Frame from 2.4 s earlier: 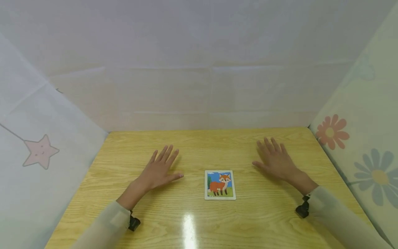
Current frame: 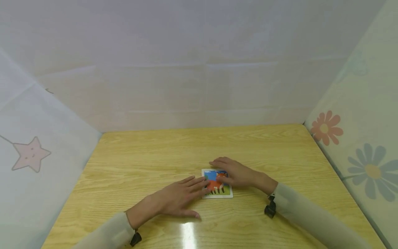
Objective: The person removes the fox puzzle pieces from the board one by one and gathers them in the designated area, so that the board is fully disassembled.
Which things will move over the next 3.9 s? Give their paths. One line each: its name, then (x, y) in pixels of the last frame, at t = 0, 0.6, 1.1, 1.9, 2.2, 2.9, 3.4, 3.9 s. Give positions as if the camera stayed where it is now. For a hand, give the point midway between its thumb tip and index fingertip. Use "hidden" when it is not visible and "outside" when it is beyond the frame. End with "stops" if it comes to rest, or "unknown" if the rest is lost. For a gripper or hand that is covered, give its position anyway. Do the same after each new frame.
left hand: (198, 202) (200, 209) (201, 211) (202, 211) stops

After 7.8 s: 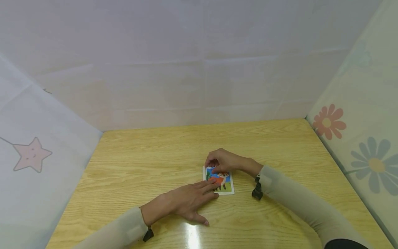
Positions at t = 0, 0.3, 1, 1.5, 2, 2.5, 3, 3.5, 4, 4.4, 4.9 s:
blue sky and green tree puzzle piece: (210, 170) (210, 170) (210, 170) (210, 170) (211, 168) (217, 165) (229, 165) (240, 166) (248, 165) stops
right hand: (201, 171) (201, 170) (201, 170) (201, 169) (202, 167) (210, 164) (221, 164) (232, 165) (240, 165) stops

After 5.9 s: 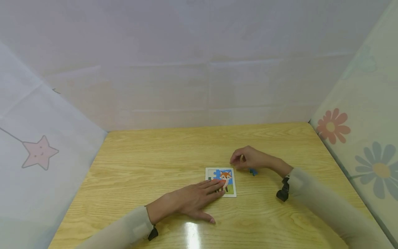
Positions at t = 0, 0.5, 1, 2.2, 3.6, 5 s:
right hand: (226, 166) (216, 169) (211, 171) stops

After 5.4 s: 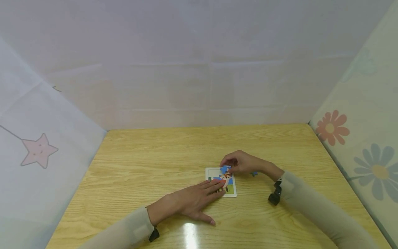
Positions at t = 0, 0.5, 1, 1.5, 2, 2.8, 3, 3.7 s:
blue puzzle piece with fox ear: (226, 169) (233, 168) (243, 167) (253, 167) (261, 168) (265, 169) stops
right hand: (217, 170) (225, 168) (234, 167) (245, 167) (252, 170) (256, 170) stops

